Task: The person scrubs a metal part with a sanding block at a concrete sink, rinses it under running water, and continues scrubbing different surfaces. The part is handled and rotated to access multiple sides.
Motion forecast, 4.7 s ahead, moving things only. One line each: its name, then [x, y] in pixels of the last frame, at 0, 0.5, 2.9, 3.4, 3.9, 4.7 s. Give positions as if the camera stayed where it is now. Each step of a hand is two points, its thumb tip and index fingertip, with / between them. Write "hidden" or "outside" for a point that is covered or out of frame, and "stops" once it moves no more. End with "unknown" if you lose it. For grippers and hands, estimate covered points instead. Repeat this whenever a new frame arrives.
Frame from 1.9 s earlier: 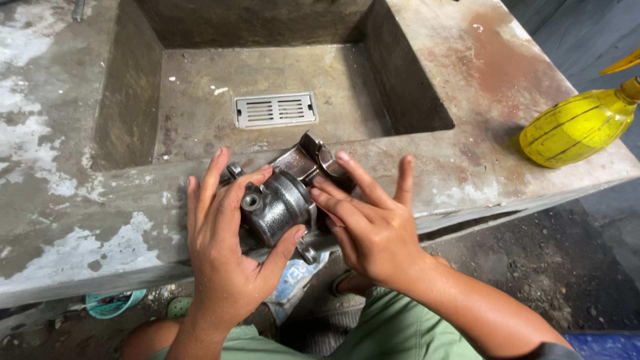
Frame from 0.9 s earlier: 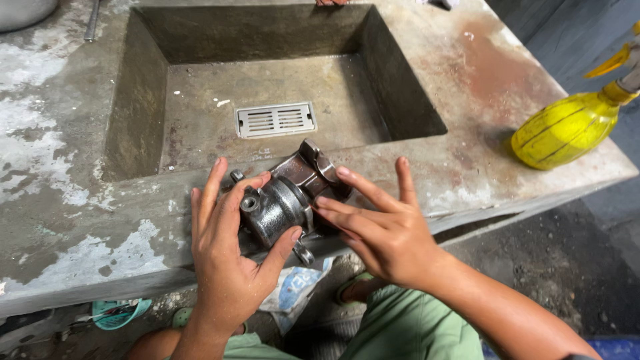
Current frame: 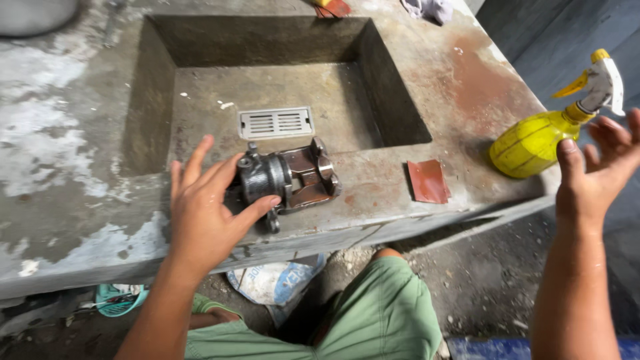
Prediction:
metal brake caliper: [287, 180] [289, 174] [288, 181] [294, 152] [273, 62] [293, 24]
yellow spray bottle: [538, 142] [535, 141] outside stops
left hand: [277, 204]/[244, 160] [276, 201]/[241, 156] [285, 219]/[266, 150] [296, 181]/[283, 134] [283, 86]/[256, 48] [302, 39]/[277, 17]
right hand: [566, 146]/[620, 124] [555, 102]/[576, 75] unknown

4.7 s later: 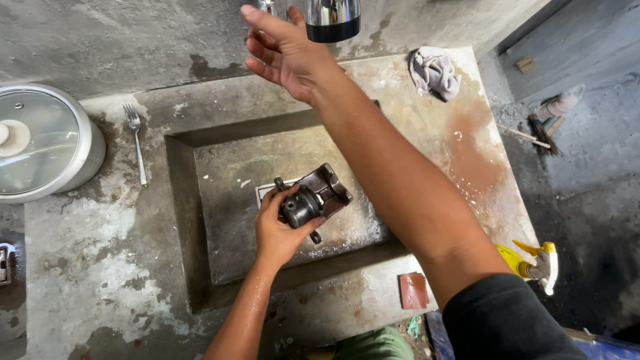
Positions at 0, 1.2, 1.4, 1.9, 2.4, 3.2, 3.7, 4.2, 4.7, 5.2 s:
metal brake caliper: [313, 201] [321, 202] [319, 183] [318, 169] [327, 162] [327, 164] [303, 172] [337, 164] [326, 169] [320, 161]
left hand: [322, 221]/[299, 190] [330, 216]/[304, 193] [327, 203]/[302, 177] [296, 169]/[275, 157] [297, 149]/[305, 146] [329, 169]/[303, 155] [308, 180]/[284, 171] [307, 160]/[306, 159] [322, 177]/[316, 168] [339, 181]/[310, 154]
right hand: [260, 16]/[289, 8] [335, 138]/[336, 137] [353, 147]/[329, 151] [348, 141]/[331, 127] [354, 139]/[345, 124] [364, 146]/[343, 131] [335, 144]/[306, 143] [378, 129]/[346, 112] [349, 130]/[325, 136] [344, 133]/[326, 135]

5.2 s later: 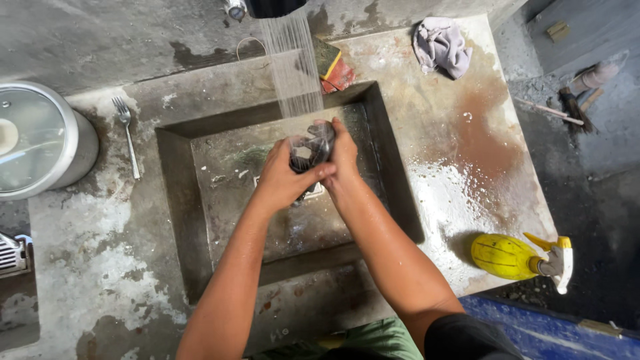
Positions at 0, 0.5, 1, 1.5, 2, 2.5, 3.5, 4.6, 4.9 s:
metal brake caliper: [311, 150] [330, 155] [345, 154] [348, 160] [344, 166] [330, 164] [287, 172] [322, 169] [318, 179]
left hand: [328, 172]/[300, 144] [283, 136]/[311, 128] [335, 168]/[315, 132] [336, 166]/[299, 122] [310, 143]/[313, 127] [319, 149]/[304, 135] [258, 151]/[259, 147] [309, 159]/[306, 143] [312, 174]/[308, 161]
right hand: [338, 119]/[319, 122] [370, 107]/[355, 120] [412, 115]/[375, 122] [427, 125]/[385, 137] [421, 130]/[374, 148] [396, 118]/[348, 136] [310, 91]/[307, 108] [354, 126]/[333, 145] [338, 137]/[327, 156]

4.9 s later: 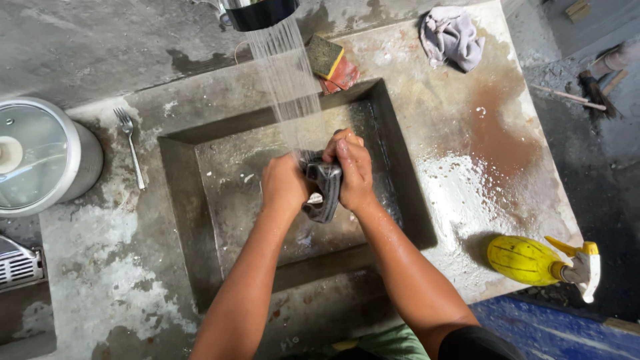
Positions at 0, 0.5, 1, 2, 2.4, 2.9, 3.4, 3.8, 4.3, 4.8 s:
metal brake caliper: [322, 186] [324, 187] [339, 173] [325, 184] [323, 180] [327, 218] [328, 212] [315, 201] [314, 182] [319, 177]
left hand: [317, 180]/[312, 166] [318, 176]/[306, 167] [294, 158]/[303, 153] [299, 161]/[297, 165] [286, 158]/[290, 157] [247, 166]/[288, 183] [255, 167]/[292, 183] [280, 162]/[307, 168] [274, 159]/[290, 167] [285, 169]/[287, 165]
right hand: [341, 143]/[330, 162] [350, 140]/[336, 162] [386, 127]/[360, 153] [339, 156]/[324, 165] [361, 146]/[332, 151] [404, 186]/[357, 192] [410, 177]/[360, 184] [380, 172]/[342, 171] [341, 141]/[332, 146] [351, 141]/[334, 134]

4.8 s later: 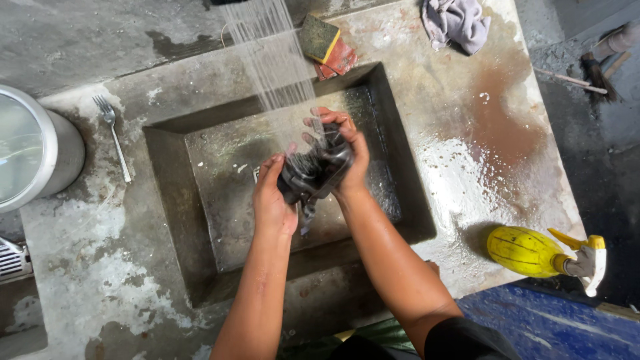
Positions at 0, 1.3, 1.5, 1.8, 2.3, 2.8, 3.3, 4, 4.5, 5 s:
metal brake caliper: [315, 168] [309, 161] [305, 164] [308, 168] [344, 186] [362, 197] [359, 213] [326, 236] [330, 292] [356, 341]
left hand: [279, 160]/[280, 155] [273, 156]/[282, 152] [273, 163]/[274, 164] [273, 160]/[274, 163] [328, 138]/[336, 146] [303, 113]/[301, 140] [250, 15]/outside [333, 256]/[309, 218] [331, 307]/[316, 285] [349, 350]/[353, 340]
right hand: [349, 130]/[330, 123] [302, 183]/[343, 123] [301, 188]/[333, 118] [331, 185]/[334, 124] [359, 152]/[328, 150] [375, 165]/[332, 159] [371, 179]/[325, 175] [333, 222]/[344, 199] [346, 284]/[345, 252] [410, 313]/[409, 289]

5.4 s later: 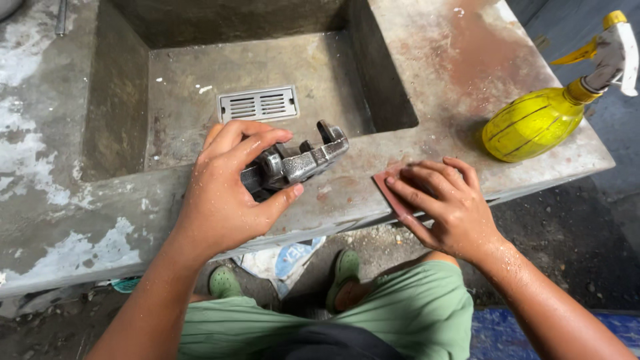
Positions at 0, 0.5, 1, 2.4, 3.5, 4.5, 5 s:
metal brake caliper: [295, 163] [294, 173] [302, 156] [300, 166] [294, 172] [292, 164] [286, 154]
reddish-brown sandpaper piece: [394, 189] [306, 158] [356, 144] [343, 160] [321, 152] [322, 148] [328, 143]
left hand: [295, 191]/[289, 138] [307, 194]/[294, 139] [308, 186]/[290, 129] [308, 192]/[291, 140] [309, 191]/[293, 139] [305, 186]/[291, 135] [277, 132]/[278, 118]
right hand: [400, 211]/[394, 176] [339, 182]/[329, 159] [373, 143]/[364, 129] [347, 171]/[336, 151] [326, 163]/[320, 145] [323, 170]/[319, 157] [327, 147]/[314, 126]

